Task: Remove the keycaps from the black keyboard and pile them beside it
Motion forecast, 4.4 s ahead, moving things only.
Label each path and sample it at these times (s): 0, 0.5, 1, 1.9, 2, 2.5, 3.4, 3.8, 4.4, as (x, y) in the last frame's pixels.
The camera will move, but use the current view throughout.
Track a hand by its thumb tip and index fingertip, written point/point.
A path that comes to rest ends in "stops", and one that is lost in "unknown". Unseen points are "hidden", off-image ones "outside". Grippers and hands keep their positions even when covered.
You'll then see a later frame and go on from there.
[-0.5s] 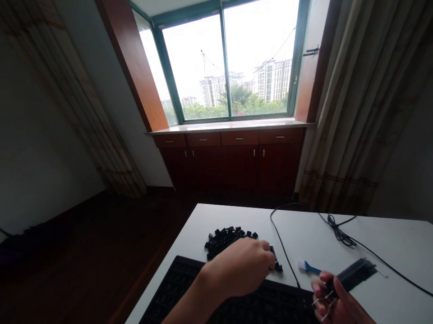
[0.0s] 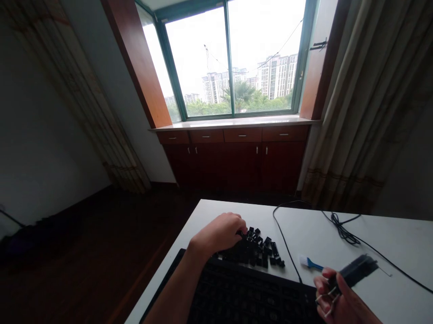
dark grey keycap puller: hidden (350, 274) (387, 286) (381, 288) (381, 289) (380, 297) (390, 316) (393, 312) (394, 305)
left hand: (241, 238)/(246, 237) (243, 235)/(245, 233) (277, 264)/(274, 265) outside outside outside outside outside outside

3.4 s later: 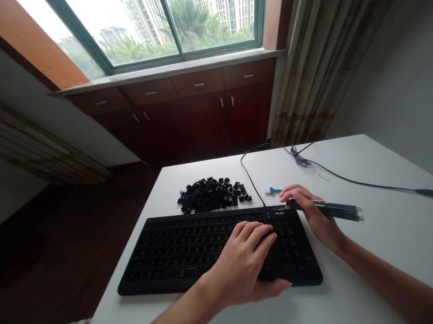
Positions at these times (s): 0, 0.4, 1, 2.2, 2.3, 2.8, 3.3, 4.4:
dark grey keycap puller: (323, 209) (326, 205) (327, 200) (304, 195) (297, 194) (298, 189) (290, 195) (284, 198)
left hand: (291, 286)/(280, 237) (291, 283)/(280, 237) (289, 279)/(280, 236) (280, 274)/(279, 243) (280, 273)/(280, 244) (280, 272)/(280, 243) (280, 272)/(279, 244) (281, 273)/(275, 245)
right hand: (297, 192)/(285, 206) (295, 190)/(287, 205) (305, 186)/(293, 190) (277, 189)/(281, 200) (276, 190)/(276, 201) (279, 187)/(288, 206) (273, 196)/(281, 210) (267, 203)/(278, 215)

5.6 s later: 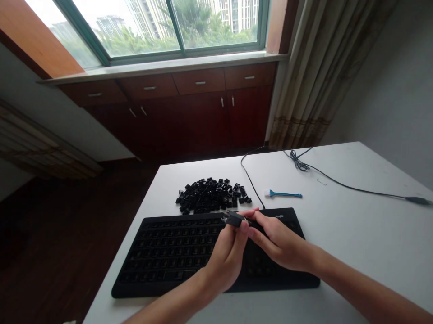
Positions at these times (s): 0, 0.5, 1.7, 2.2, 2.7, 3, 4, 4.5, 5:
dark grey keycap puller: (237, 221) (241, 228) (266, 201) (282, 187) (287, 184) (280, 188) (301, 191) (298, 195) (292, 198)
left hand: (246, 227)/(254, 215) (246, 232)/(255, 220) (259, 241)/(254, 210) (256, 228)/(256, 224) (238, 195)/(236, 192) (252, 198)/(251, 188) (291, 281)/(285, 241) (293, 280)/(288, 245) (289, 273)/(284, 247)
right hand: (248, 232)/(236, 219) (250, 237)/(235, 222) (265, 216)/(261, 205) (280, 194)/(274, 190) (284, 191)/(277, 189) (280, 195)/(273, 191) (292, 191)/(292, 204) (289, 196)/(290, 211) (282, 202)/(282, 214)

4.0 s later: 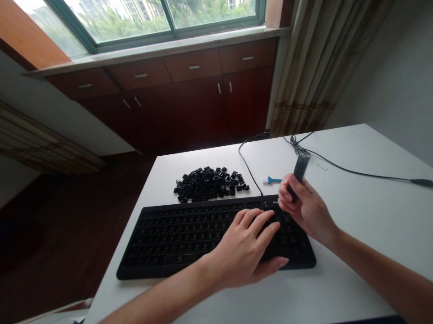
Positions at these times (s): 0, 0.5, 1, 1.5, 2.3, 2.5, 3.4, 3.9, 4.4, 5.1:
dark grey keycap puller: (298, 176) (295, 180) (289, 183) (250, 211) (240, 226) (246, 217) (297, 176) stops
left hand: (286, 264)/(281, 226) (289, 262)/(284, 230) (284, 256)/(280, 232) (262, 213)/(268, 200) (251, 227)/(259, 224) (255, 219)/(261, 204) (264, 217)/(262, 212) (228, 179)/(229, 178) (229, 176)/(230, 177) (285, 247)/(282, 222)
right hand: (289, 176)/(288, 189) (286, 182)/(287, 197) (278, 188)/(278, 200) (254, 222)/(242, 211) (253, 233)/(239, 222) (253, 225)/(241, 212) (287, 178)/(287, 193) (286, 177)/(286, 193) (287, 179)/(286, 194) (287, 177)/(286, 182)

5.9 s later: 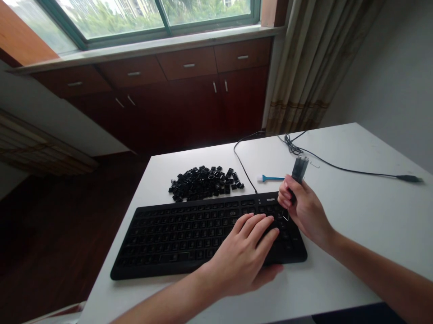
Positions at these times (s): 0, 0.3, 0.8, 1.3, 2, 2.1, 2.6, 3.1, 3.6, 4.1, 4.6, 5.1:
dark grey keycap puller: (296, 179) (290, 181) (255, 209) (247, 207) (247, 204) (240, 215) (269, 180) (289, 176) (287, 179) (274, 187) (251, 212) (250, 210)
left hand: (282, 271)/(280, 233) (285, 271)/(282, 232) (266, 213)/(270, 194) (256, 209)/(263, 202) (257, 210)/(265, 203) (253, 215)/(262, 209) (257, 211)/(262, 191) (258, 209)/(263, 228) (284, 250)/(279, 237) (278, 239)/(277, 227) (261, 216)/(265, 199) (259, 214)/(265, 204)
right hand: (286, 177)/(290, 193) (283, 182)/(284, 196) (257, 221)/(247, 210) (259, 215)/(247, 202) (257, 216)/(245, 206) (254, 220)/(242, 209) (276, 190)/(265, 188) (278, 183)/(276, 184) (277, 184)/(277, 186) (268, 194)/(269, 197) (258, 218)/(251, 207) (260, 220)/(246, 207)

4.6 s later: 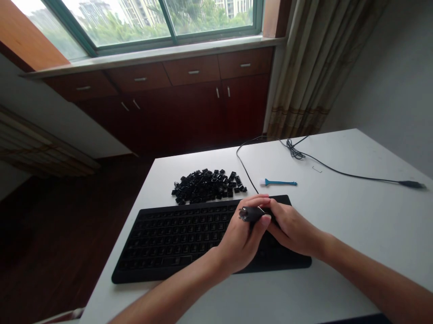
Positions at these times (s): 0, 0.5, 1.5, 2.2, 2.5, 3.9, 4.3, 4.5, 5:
dark grey keycap puller: (255, 215) (254, 213) (296, 178) (294, 180) (284, 187) (250, 223) (250, 222) stops
left hand: (265, 219)/(269, 202) (263, 216)/(268, 207) (276, 234)/(280, 215) (285, 244)/(286, 232) (279, 234)/(278, 217) (263, 225)/(267, 219) (262, 226)/(266, 218) (262, 224)/(266, 218) (264, 224)/(266, 212)
right hand: (262, 221)/(255, 210) (264, 223)/(250, 210) (287, 185)/(286, 188) (285, 176)/(288, 195) (277, 190)/(277, 204) (264, 228)/(255, 221) (263, 226)/(257, 220) (262, 226)/(257, 220) (253, 224)/(253, 230)

